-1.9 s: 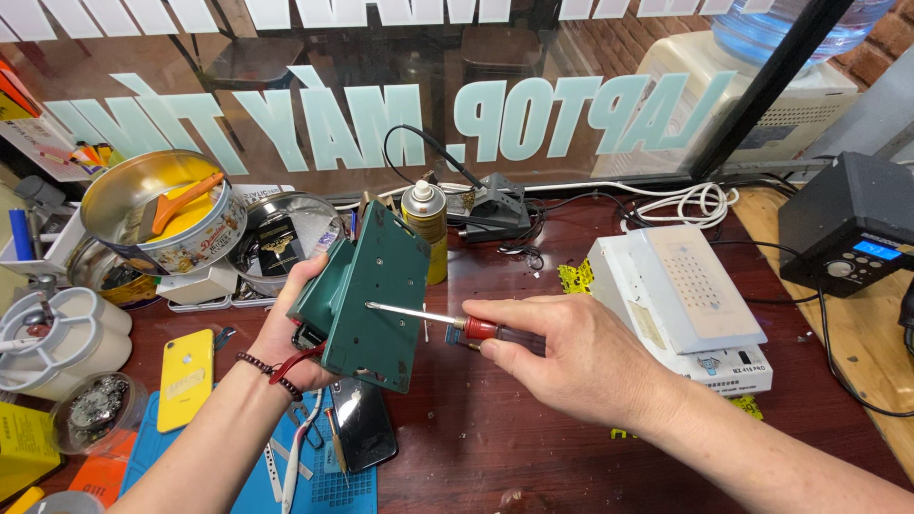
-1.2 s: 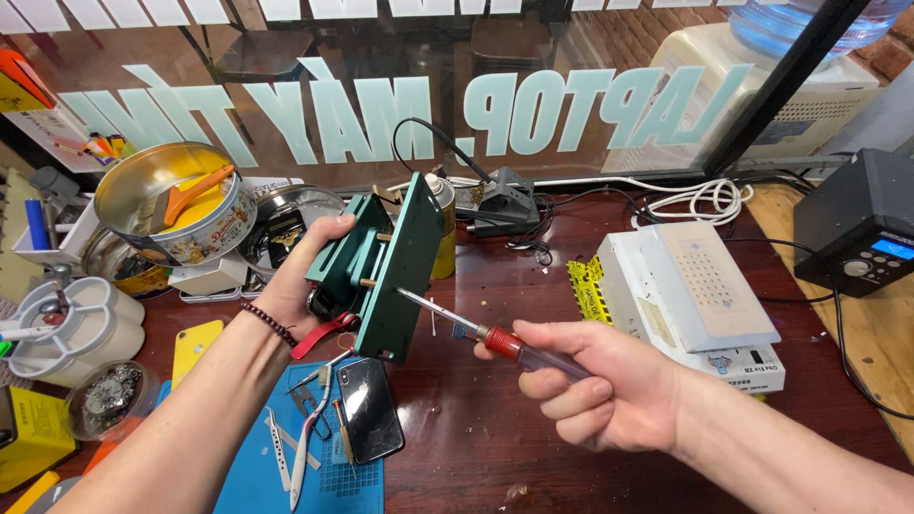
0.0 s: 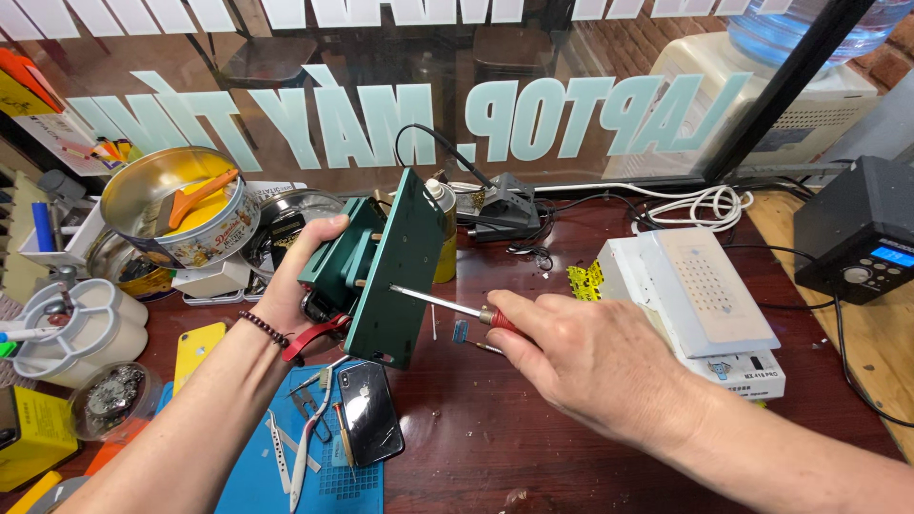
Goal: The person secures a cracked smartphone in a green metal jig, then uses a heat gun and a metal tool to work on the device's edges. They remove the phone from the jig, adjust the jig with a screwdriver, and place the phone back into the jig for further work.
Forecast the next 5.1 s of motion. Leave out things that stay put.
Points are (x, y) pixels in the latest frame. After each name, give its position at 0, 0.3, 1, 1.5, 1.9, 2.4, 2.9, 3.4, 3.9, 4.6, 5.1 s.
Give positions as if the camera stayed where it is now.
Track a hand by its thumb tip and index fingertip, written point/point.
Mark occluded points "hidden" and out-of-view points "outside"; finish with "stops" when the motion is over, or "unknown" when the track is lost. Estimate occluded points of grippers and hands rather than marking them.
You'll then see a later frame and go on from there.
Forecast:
green metal jig: (376, 268) (374, 287) (351, 278) (355, 276) (359, 276) (361, 278) (374, 277) (296, 353) (23, 449) outside (56, 396)
red-handled screwdriver: (483, 314) (485, 337) (498, 305) (484, 313) (485, 316) (479, 325) (491, 338) (483, 301) (253, 380) (165, 369) (165, 369)
small clear plastic bottle: hidden hidden hidden hidden hidden hidden hidden hidden (279, 322) (290, 310) (296, 304)
left hand: (340, 220)/(378, 247) (348, 232)/(378, 258) (305, 236)/(363, 254) (307, 232)/(360, 249) (311, 231)/(363, 251) (322, 225)/(372, 255) (336, 224)/(379, 253) (257, 304)/(292, 317) outside/(16, 409) outside outside/(59, 371)
right hand: (496, 344)/(493, 301) (495, 353)/(491, 350) (515, 318)/(508, 291) (498, 333)/(492, 307) (503, 345)/(489, 308) (488, 333)/(479, 323) (497, 328)/(479, 332) (484, 292)/(478, 316) (256, 377)/(266, 378) (243, 348)/(250, 324) (289, 323)/(301, 299)

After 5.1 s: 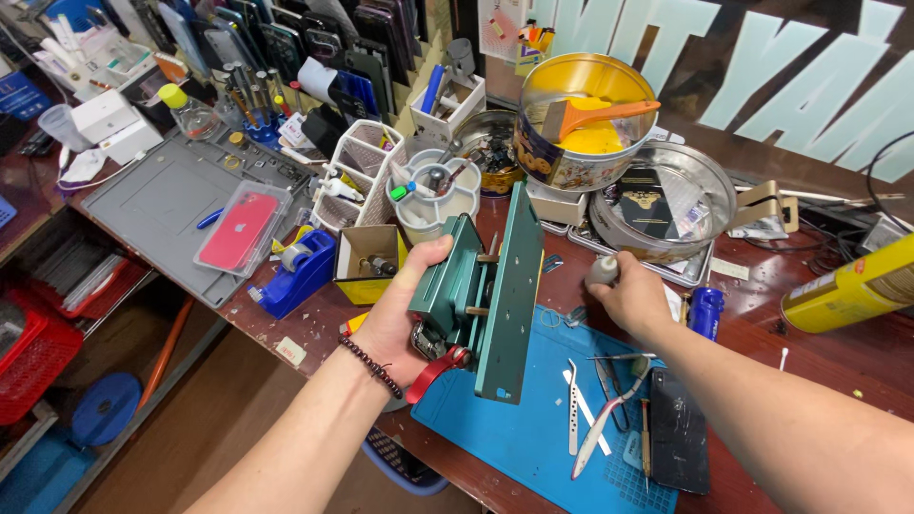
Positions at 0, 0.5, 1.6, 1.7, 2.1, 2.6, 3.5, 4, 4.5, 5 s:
green metal jig: (478, 297) (727, 350) outside outside outside outside outside outside outside outside
thin metal tool: outside outside outside outside outside outside outside outside outside (874, 512)
small clear plastic bottle: (604, 270) hidden (758, 355) stops
left hand: (445, 241)/(483, 271) (686, 254)/(713, 293) outside outside outside outside outside outside outside (831, 479)/(832, 470)
right hand: (591, 287)/(611, 268) (813, 338)/(817, 310) outside outside outside outside outside outside outside outside

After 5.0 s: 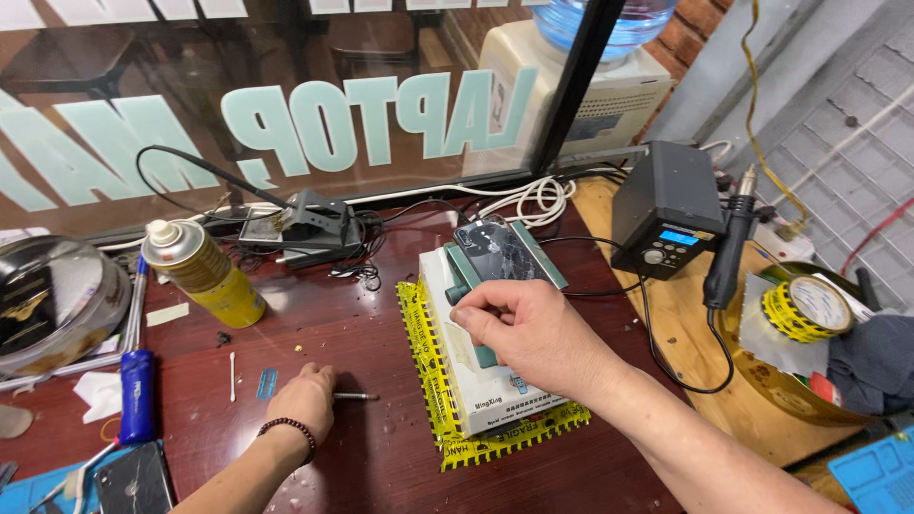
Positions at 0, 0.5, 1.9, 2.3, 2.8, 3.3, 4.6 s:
thin metal tool: (346, 397) (432, 202) hidden (548, 159) (654, 196) (595, 223) (528, 196)
black heat gun: (730, 243) (730, 243) (661, 184) (470, 217) (300, 153) (351, 173) (369, 172)
left hand: (322, 395)/(329, 385) (428, 237)/(431, 247) (504, 132)/(512, 143) (472, 180)/(488, 207) (320, 153)/(326, 159) (379, 187)/(365, 168) (397, 191)/(376, 173)
right hand: (458, 316)/(456, 327) (475, 263)/(482, 205) (666, 218)/(677, 178) (524, 177)/(506, 140) (623, 190)/(621, 208) (582, 250)/(569, 207) (507, 212)/(489, 207)

